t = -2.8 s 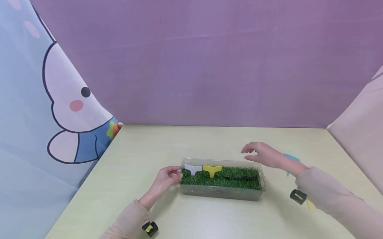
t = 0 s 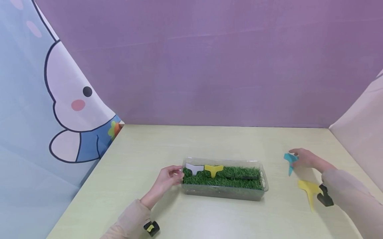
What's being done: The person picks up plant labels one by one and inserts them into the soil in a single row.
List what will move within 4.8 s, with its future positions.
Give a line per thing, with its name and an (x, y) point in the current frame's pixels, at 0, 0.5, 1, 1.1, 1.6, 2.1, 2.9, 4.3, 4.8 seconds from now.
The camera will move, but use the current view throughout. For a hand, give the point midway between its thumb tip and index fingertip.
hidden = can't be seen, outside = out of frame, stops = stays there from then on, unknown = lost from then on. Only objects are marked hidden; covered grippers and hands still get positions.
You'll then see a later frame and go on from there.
teal T-shaped plant label: (291, 160) (291, 160) (291, 160) (291, 160) (291, 159) (295, 159) (293, 157) (270, 150) (260, 153)
right hand: (290, 159) (289, 160) (290, 161) (290, 161) (290, 160) (296, 159) (294, 152) (271, 147) (261, 150)

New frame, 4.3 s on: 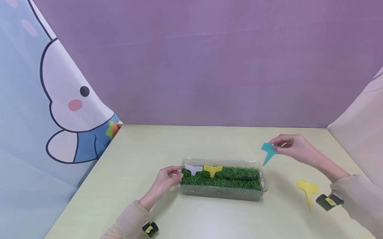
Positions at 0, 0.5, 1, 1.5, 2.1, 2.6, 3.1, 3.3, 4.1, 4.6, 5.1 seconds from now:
teal T-shaped plant label: (270, 151) (260, 153) (246, 158) (238, 163) (233, 167) (233, 169) (232, 170) stops
right hand: (270, 147) (260, 150) (245, 155) (237, 160) (234, 165) (232, 167) (231, 169) (232, 169) (230, 171) (231, 171) (233, 171)

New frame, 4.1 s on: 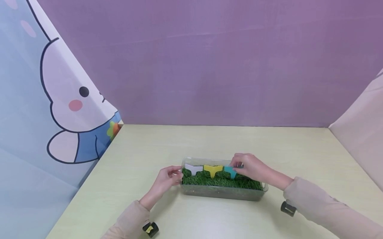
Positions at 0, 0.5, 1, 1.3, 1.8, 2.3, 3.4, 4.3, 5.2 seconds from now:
right hand: (230, 171) (231, 171) (234, 171) (240, 169) (252, 166) (267, 166) (301, 175) (309, 187) (309, 191)

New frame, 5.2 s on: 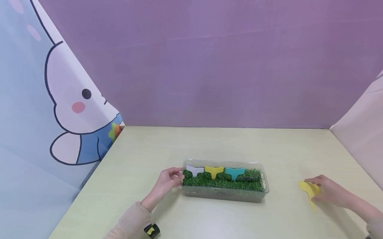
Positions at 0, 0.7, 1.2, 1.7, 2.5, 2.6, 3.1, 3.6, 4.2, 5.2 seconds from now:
yellow T-shaped plant label: (310, 190) (310, 190) (311, 188) (309, 184) (297, 168) (295, 167) (283, 162) (269, 165) (259, 170) (256, 174)
right hand: (309, 192) (310, 190) (311, 185) (308, 178) (298, 163) (297, 162) (286, 159) (272, 160) (263, 166) (258, 172)

